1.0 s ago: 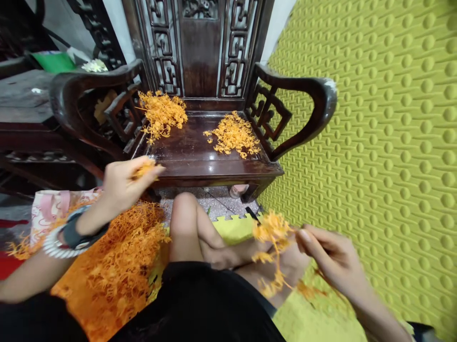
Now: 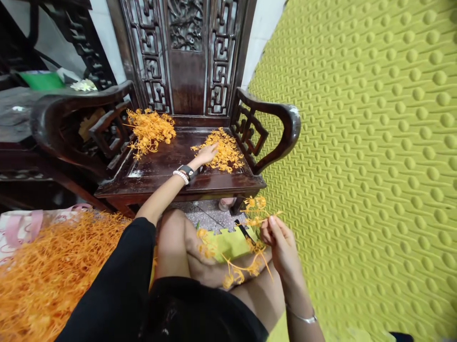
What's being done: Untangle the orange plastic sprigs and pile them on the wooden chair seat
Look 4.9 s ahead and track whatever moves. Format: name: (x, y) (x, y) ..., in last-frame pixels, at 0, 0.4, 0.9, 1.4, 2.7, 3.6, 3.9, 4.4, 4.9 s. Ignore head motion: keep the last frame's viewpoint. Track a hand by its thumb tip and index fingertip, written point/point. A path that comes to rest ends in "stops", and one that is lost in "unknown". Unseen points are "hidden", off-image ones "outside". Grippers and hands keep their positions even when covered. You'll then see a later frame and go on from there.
orange plastic sprig: (246, 242) (248, 227) (241, 232) (260, 263) (267, 237) (281, 256) (272, 242) (255, 232) (252, 219)
left hand: (218, 151)/(221, 145) (213, 156)/(214, 155) (256, 204)/(250, 221) (222, 228)/(210, 245) (211, 163)/(214, 168) (224, 208)/(211, 216) (216, 193)/(215, 207) (245, 224)/(260, 217) (258, 236)/(257, 218)
right hand: (269, 216)/(265, 232) (268, 203)/(260, 217) (246, 208)/(250, 224) (267, 242)/(290, 270) (294, 208)/(287, 227) (293, 235)/(296, 242) (297, 219)/(289, 231) (279, 209)/(267, 217) (267, 210)/(259, 217)

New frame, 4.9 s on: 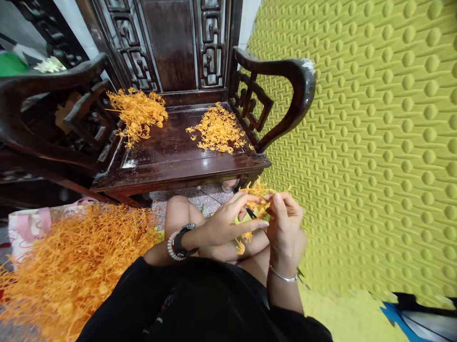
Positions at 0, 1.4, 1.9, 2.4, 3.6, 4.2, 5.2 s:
orange plastic sprig: (257, 204) (269, 209) (302, 224) hidden (263, 265) (244, 221) (281, 222)
left hand: (264, 222)/(263, 201) (279, 233)/(257, 238) (241, 160)/(235, 171) (234, 138)/(229, 141) (249, 211)/(256, 207) (207, 169)/(197, 187) (230, 134)/(229, 134)
right hand: (274, 193)/(265, 201) (283, 198)/(282, 223) (364, 208)/(344, 223) unknown

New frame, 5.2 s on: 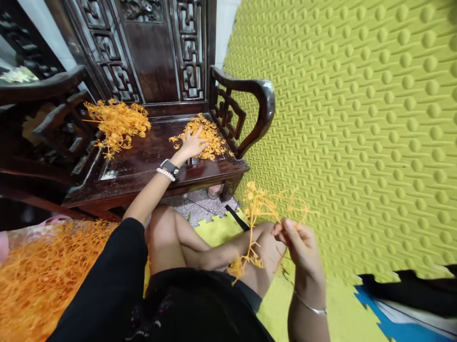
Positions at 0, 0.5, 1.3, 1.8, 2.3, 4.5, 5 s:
orange plastic sprig: (257, 219) (253, 219) (221, 246) (295, 219) (261, 210) (266, 232) (221, 249)
small orange plastic florets: hidden hidden hidden (157, 150) hidden (170, 203) (178, 192)
left hand: (211, 142)/(210, 141) (237, 213)/(242, 207) (221, 218)/(203, 223) (169, 147)/(163, 158) unknown
right hand: (286, 220)/(273, 236) (274, 211)/(269, 221) (226, 232)/(245, 247) (291, 214)/(292, 235) (265, 193)/(263, 208) (261, 212)/(264, 219) (213, 220)/(221, 240)

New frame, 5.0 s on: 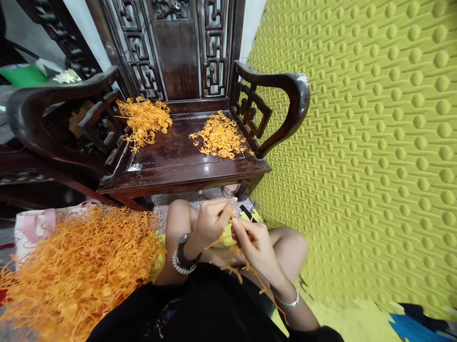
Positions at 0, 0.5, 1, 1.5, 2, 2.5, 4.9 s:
orange plastic sprig: (239, 252) (225, 239) (242, 235) (237, 230) (197, 253) (182, 256) (183, 224)
small orange plastic florets: (198, 189) (205, 179) (224, 135) hidden hidden hidden hidden
left hand: (234, 200)/(224, 220) (186, 155)/(193, 182) (228, 137)/(229, 133) (232, 129)/(232, 130) (177, 220)/(177, 232) (77, 241)/(54, 241) unknown
right hand: (232, 221)/(240, 243) (228, 219)/(231, 244) (257, 197)/(247, 217) (246, 191)/(238, 206) (181, 225)/(188, 240) (190, 223)/(191, 229) (183, 220)/(191, 216)

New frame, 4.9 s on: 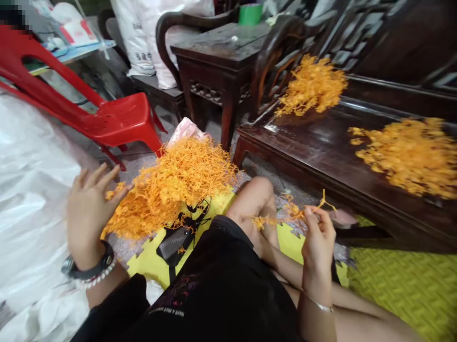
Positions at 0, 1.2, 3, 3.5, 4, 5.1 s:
orange plastic sprig: (296, 211) (381, 246) (419, 259) (454, 304) outside hidden
small orange plastic florets: hidden hidden (337, 235) (326, 254) (341, 185) (397, 250)
right hand: (306, 209)/(308, 211) (400, 247)/(376, 245) outside outside unknown

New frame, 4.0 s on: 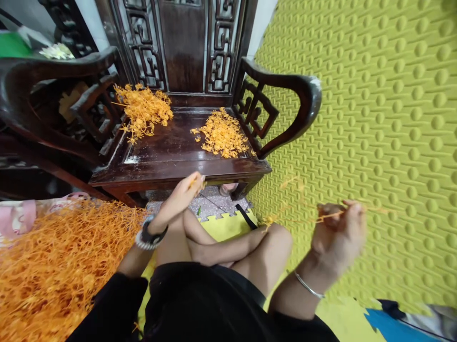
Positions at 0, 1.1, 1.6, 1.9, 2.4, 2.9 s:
orange plastic sprig: (314, 217) hidden hidden (230, 206) hidden hidden
small orange plastic florets: (193, 183) (226, 219) hidden hidden hidden hidden
left hand: (209, 171)/(207, 179) (243, 211)/(229, 225) (245, 147)/(242, 137) (225, 221)/(232, 206) (67, 231)/(47, 232) (108, 132)/(115, 136)

